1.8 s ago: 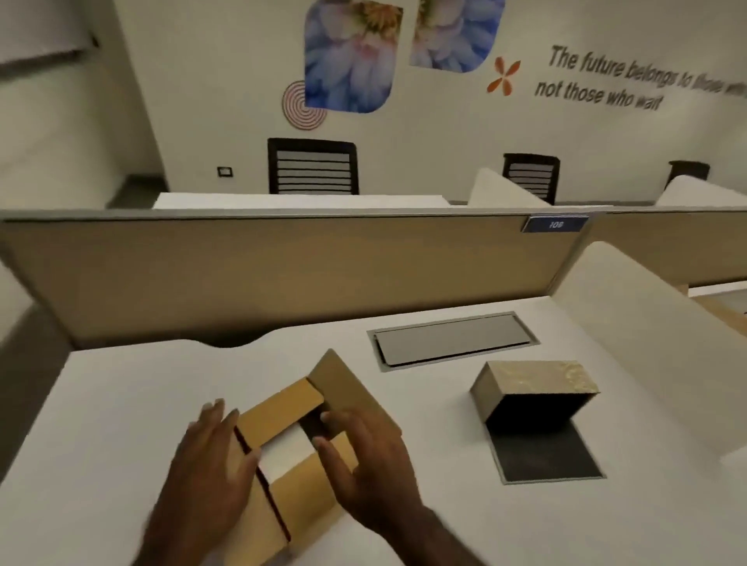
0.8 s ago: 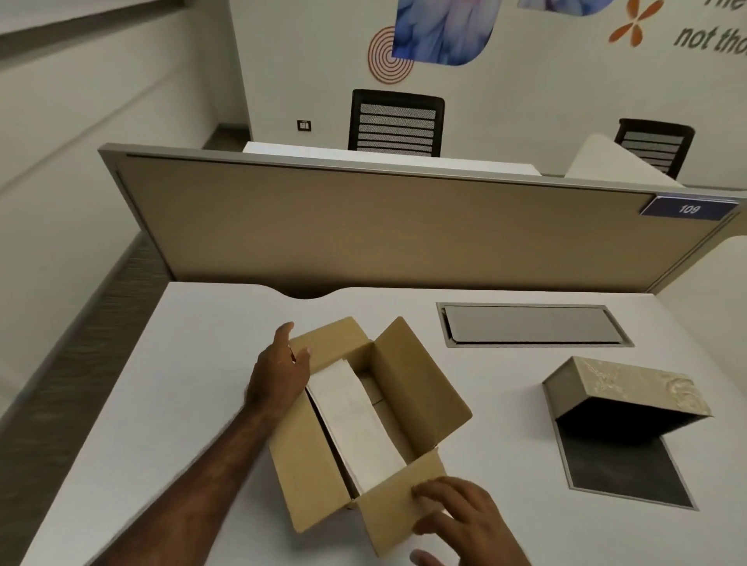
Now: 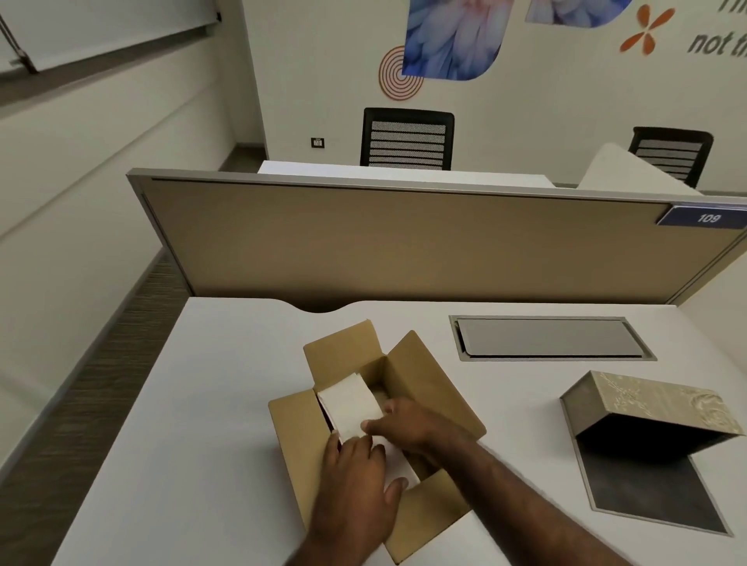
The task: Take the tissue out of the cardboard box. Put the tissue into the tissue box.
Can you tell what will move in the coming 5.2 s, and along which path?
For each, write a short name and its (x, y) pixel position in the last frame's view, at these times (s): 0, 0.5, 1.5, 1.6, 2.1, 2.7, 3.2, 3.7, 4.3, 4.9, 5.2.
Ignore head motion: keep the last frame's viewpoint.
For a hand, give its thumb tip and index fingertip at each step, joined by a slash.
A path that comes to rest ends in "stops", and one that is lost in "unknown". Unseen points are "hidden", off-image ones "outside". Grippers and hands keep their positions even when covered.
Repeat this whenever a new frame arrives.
brown cardboard box: (376, 434) (377, 434) (376, 437) (375, 437) (359, 419) stops
stack of white tissues: (366, 434) (365, 433) (374, 430) (380, 421) (610, 457) outside outside outside outside outside outside
left hand: (409, 471)/(382, 441) (403, 467)/(380, 444) (350, 436)/(347, 431) (344, 416)/(340, 408) (445, 369)/(438, 375) (656, 423)/(612, 415) (663, 450)/(629, 449) (640, 461)/(613, 456) (631, 452)/(615, 457) (626, 443)/(631, 463) (623, 447)/(615, 446)
right hand: (361, 421)/(375, 422) (348, 436)/(371, 438) (355, 432)/(372, 419) (359, 421)/(375, 408) (514, 419)/(490, 417) (722, 483)/(687, 489) outside/(735, 509) (730, 478)/(708, 467) (740, 527)/(724, 465) (729, 522)/(733, 445) (730, 526)/(739, 447)

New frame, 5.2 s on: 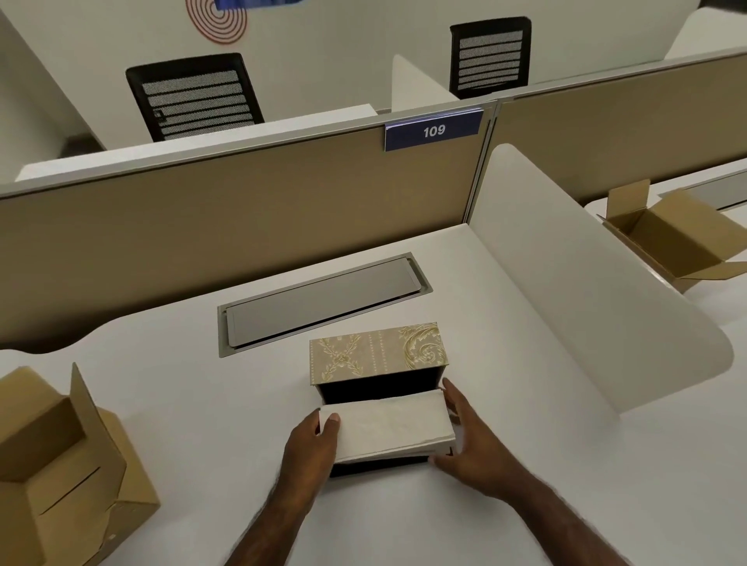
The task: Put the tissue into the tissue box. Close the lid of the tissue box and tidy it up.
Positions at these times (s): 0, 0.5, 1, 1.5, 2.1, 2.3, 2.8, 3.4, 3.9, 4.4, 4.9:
stack of white tissues: (386, 427) (395, 428) (374, 495) stops
beige patterned tissue box: (378, 365) (378, 365) (376, 363) (377, 382) (377, 396) (378, 399) (378, 403) (379, 412) (381, 416) stops
left hand: (332, 414)/(336, 412) (331, 409)/(308, 401) (307, 384)/(318, 371) (307, 414)/(311, 403) (311, 432)/(311, 423) (312, 441)/(310, 428) (347, 486)/(306, 410) (347, 477)/(319, 428) (338, 473)/(322, 462) (344, 472)/(318, 465) (343, 473)/(316, 468)
right hand: (430, 459)/(436, 379) (413, 463)/(451, 376) (406, 410)/(427, 322) (410, 433)/(438, 343) (423, 464)/(432, 370) (422, 464)/(431, 375) (421, 461)/(434, 378) (425, 465)/(436, 395) (422, 475)/(435, 411) (422, 470)/(436, 410) (409, 470)/(428, 406)

